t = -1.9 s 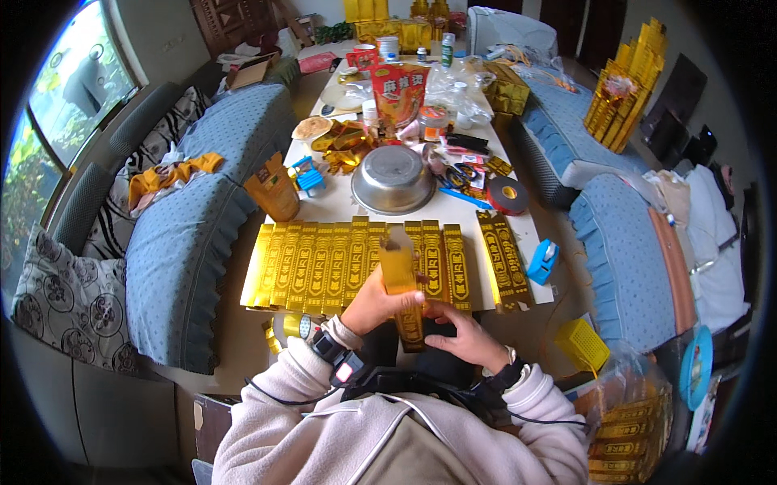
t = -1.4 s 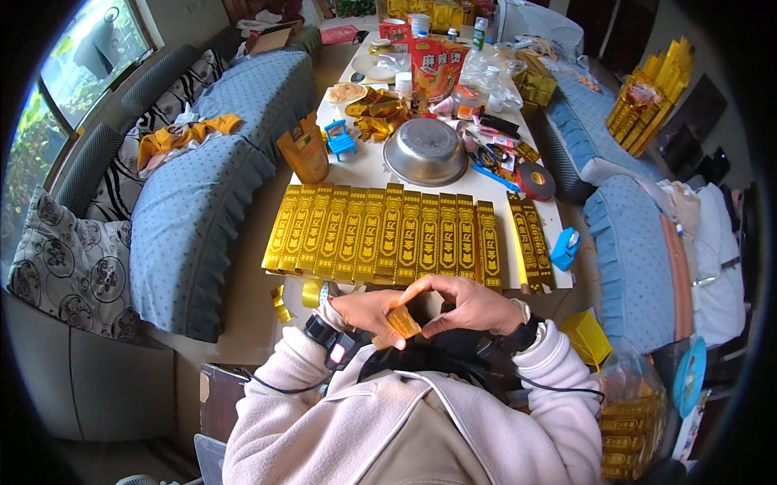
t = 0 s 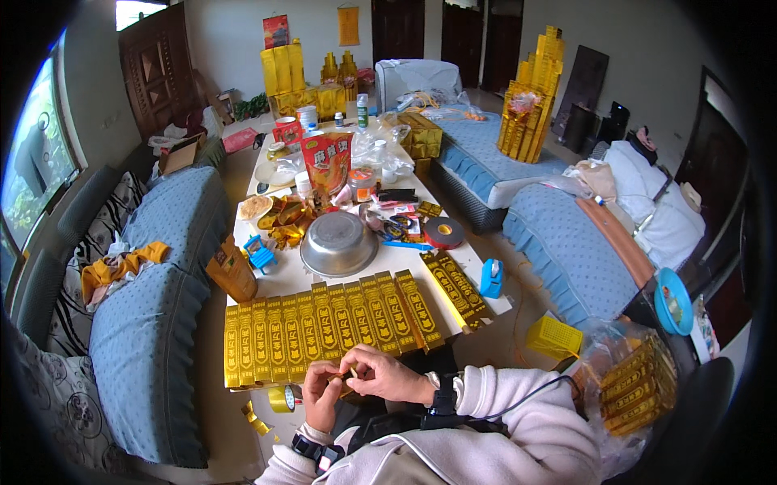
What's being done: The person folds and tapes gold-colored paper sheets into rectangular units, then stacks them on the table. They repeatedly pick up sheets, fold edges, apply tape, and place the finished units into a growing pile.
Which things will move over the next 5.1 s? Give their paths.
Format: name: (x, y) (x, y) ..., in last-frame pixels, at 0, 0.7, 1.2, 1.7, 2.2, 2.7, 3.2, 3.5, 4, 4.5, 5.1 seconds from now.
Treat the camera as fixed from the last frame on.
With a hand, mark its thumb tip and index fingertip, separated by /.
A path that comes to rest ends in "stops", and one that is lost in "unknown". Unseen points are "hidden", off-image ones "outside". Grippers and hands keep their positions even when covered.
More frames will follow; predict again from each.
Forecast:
gold printed paper box: (346, 380) (346, 380) (351, 380) (357, 385) (357, 385) (364, 388) (449, 272) (431, 300) (435, 304) (430, 304) (426, 300)
left hand: (343, 382)/(334, 371) (352, 385)/(343, 372) (361, 385)/(347, 371) (375, 396)/(354, 370) (379, 395)/(357, 369) (377, 400)/(354, 370) (354, 373)/(349, 353) (377, 378)/(378, 360) (392, 377)/(395, 356) (396, 375)/(407, 345) (405, 375)/(414, 345)
right hand: (350, 383)/(345, 371) (351, 379)/(350, 369) (354, 371)/(349, 363) (364, 377)/(363, 366) (366, 377)/(365, 367) (372, 403)/(361, 376) (469, 315)/(488, 297) (447, 339)/(466, 322) (443, 345)/(462, 325) (430, 357)/(446, 314) (431, 351)/(440, 307)

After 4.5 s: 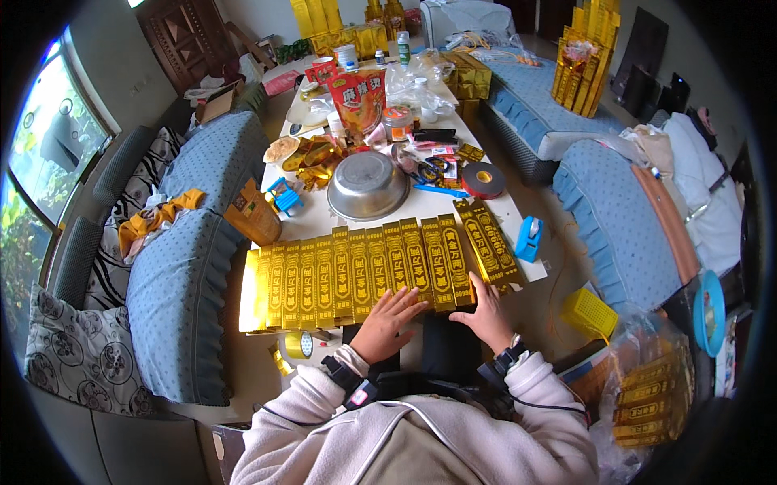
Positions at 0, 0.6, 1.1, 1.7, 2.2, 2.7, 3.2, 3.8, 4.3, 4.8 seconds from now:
left hand: (410, 333)/(425, 302) (421, 333)/(435, 303) (425, 334)/(442, 302) (425, 335)/(442, 301) (424, 333)/(442, 299) (427, 334)/(443, 300) (417, 340)/(429, 316) (424, 320)/(433, 288) (427, 311)/(429, 280) (427, 310)/(429, 281)
right hand: (451, 317)/(474, 272) (453, 311)/(468, 264) (452, 307)/(464, 264) (450, 307)/(464, 264) (451, 308)/(455, 271) (456, 305)/(464, 265) (455, 305)/(465, 265) (445, 306)/(456, 270) stops

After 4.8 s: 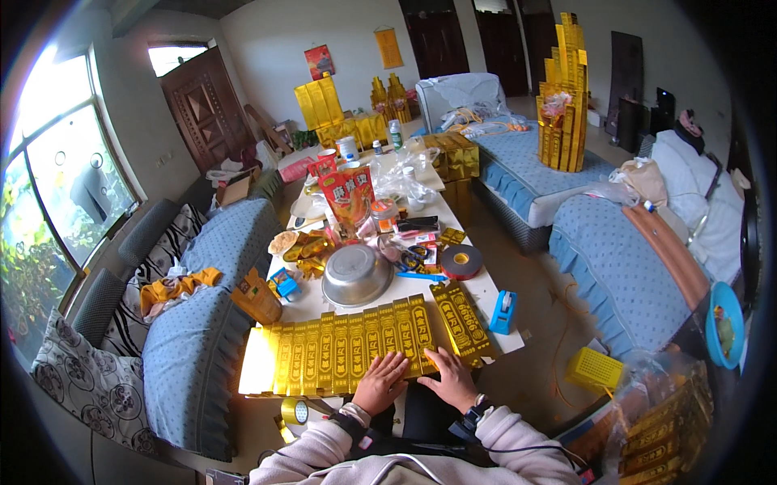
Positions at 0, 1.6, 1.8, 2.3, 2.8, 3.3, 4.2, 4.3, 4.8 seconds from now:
gold printed paper box: (460, 321) (460, 321) (460, 321) (458, 319) (461, 318) (312, 331) (311, 347) stops
left hand: (406, 384)/(407, 359) (408, 383)/(411, 362) (408, 384)/(411, 363) (394, 382)/(399, 367) (369, 377)/(376, 366) (346, 361)/(369, 335) (322, 343)/(362, 349) stops
right hand: (419, 379)/(429, 349) (459, 363)/(477, 337) (460, 364)/(486, 338) (466, 360)/(494, 332) (472, 353)/(500, 325) (367, 404)/(367, 360) (358, 405)/(346, 371) (356, 409)/(344, 374) (365, 390)/(348, 369)

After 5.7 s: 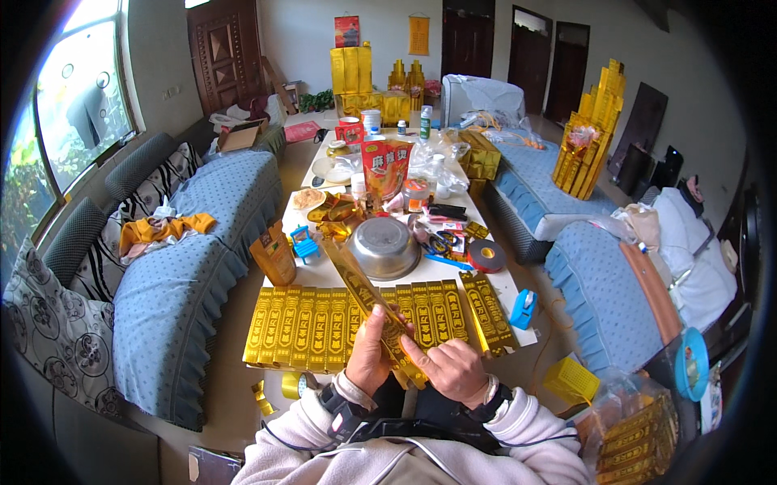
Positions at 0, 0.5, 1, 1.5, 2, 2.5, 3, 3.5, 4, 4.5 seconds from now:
gold printed paper box: (374, 312) (385, 322) (386, 322) (387, 333) (382, 341) (383, 349) (385, 345) (383, 347) (364, 366) (366, 383)
left hand: (374, 307)/(395, 310) (378, 303)/(387, 301) (362, 291)/(376, 288) (388, 312)/(401, 291) (401, 316)/(393, 299) (375, 315)/(392, 304) (378, 315)/(386, 302) (371, 315)/(381, 294) (379, 360)/(391, 323) (376, 382)/(381, 340)
right hand: (428, 359)/(405, 337) (416, 364)/(413, 338) (400, 360)/(400, 353) (396, 393)/(393, 377) (387, 380)/(396, 357) (385, 385)/(386, 363) (383, 378)/(385, 353) (383, 376)/(383, 353) (398, 357)/(398, 322) (383, 377)/(392, 376)

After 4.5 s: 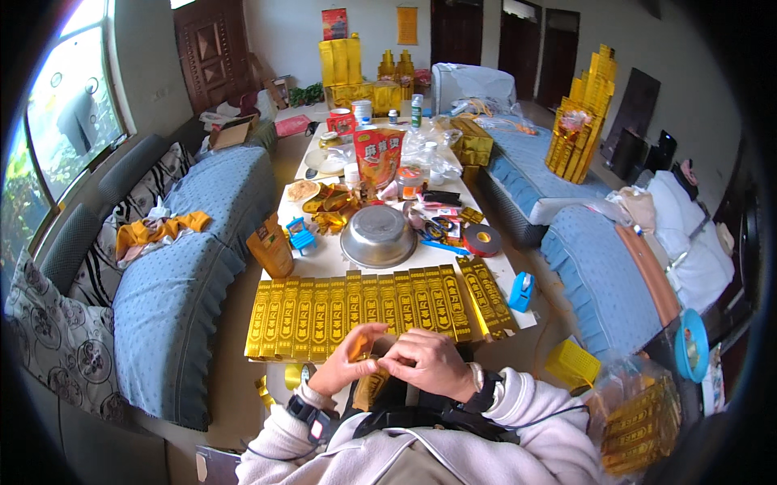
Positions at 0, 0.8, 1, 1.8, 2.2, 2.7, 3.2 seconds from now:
gold printed paper box: (369, 370) (371, 379) (369, 377) (363, 382) stops
left hand: (379, 368)/(382, 327) (384, 385)/(370, 334) (383, 383)/(368, 327) (372, 383)/(356, 351) (362, 380)/(357, 362) (355, 376)/(355, 362) (354, 377)/(352, 370)
right hand: (385, 363)/(395, 362) (368, 364)/(377, 357) (367, 361)/(376, 354) (364, 362)/(376, 358) (363, 377)/(374, 369) (367, 378)/(369, 367) (357, 375)/(358, 360)

